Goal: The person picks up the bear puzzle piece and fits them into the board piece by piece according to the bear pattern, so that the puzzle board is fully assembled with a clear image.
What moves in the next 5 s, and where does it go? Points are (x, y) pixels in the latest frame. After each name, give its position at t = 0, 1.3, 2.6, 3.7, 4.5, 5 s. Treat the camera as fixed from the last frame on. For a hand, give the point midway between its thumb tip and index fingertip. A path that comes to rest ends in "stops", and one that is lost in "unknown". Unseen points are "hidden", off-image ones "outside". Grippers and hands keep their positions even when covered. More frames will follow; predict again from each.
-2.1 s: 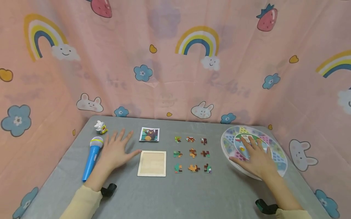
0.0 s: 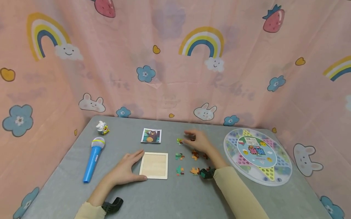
lime green and brown corner puzzle piece: (179, 141) (180, 141) (179, 137) (159, 148) (149, 158) (149, 159)
right hand: (189, 136) (186, 141) (186, 137) (166, 148) (156, 157) (155, 157)

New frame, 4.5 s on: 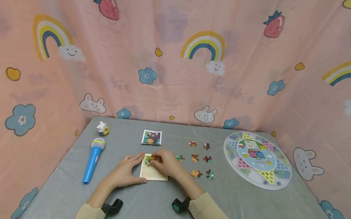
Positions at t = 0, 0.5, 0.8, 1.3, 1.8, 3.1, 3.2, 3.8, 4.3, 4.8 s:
right hand: (156, 159) (155, 158) (155, 158) (155, 158) (155, 158) (166, 148) (170, 146) (197, 139) (201, 140) (199, 143)

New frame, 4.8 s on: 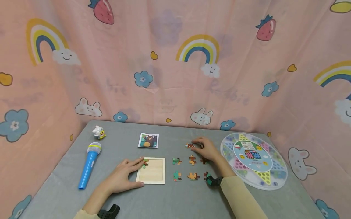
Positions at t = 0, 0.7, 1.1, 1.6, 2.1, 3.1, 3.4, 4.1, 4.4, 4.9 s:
brown bear face puzzle piece: (190, 146) (189, 145) (190, 145) (191, 144) (189, 143) (171, 148) (165, 151) (152, 161) stops
right hand: (196, 145) (196, 145) (196, 145) (197, 144) (195, 143) (177, 148) (171, 152) (159, 160) stops

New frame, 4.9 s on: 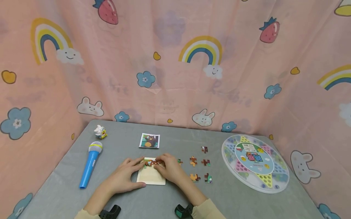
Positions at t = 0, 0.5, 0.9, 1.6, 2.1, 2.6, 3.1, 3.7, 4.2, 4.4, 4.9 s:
right hand: (160, 163) (160, 163) (160, 163) (160, 162) (160, 162) (160, 162) (165, 157) (195, 146) (210, 146) stops

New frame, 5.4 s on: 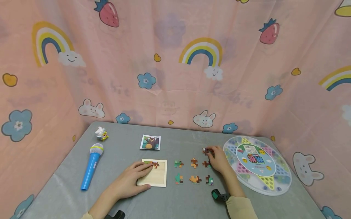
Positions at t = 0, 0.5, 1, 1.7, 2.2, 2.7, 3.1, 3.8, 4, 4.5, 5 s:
purple and brown corner puzzle piece: (206, 151) (206, 147) (195, 145) (166, 158) (162, 165) stops
right hand: (212, 150) (212, 147) (201, 145) (172, 157) (167, 165) (167, 165) (165, 166) (171, 159) (177, 154) (186, 157) (185, 163)

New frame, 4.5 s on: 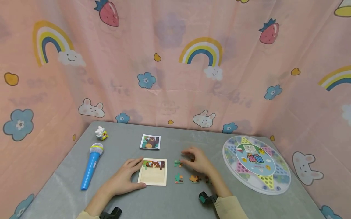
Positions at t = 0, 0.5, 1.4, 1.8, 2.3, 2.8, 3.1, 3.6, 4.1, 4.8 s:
teal green and brown edge puzzle piece: (179, 164) (179, 163) (179, 162) (180, 159) (185, 153) (187, 152) (178, 155) (159, 161) (148, 169) (146, 171)
right hand: (186, 157) (185, 163) (185, 162) (186, 159) (191, 154) (192, 154) (184, 157) (166, 163) (155, 170) (153, 171)

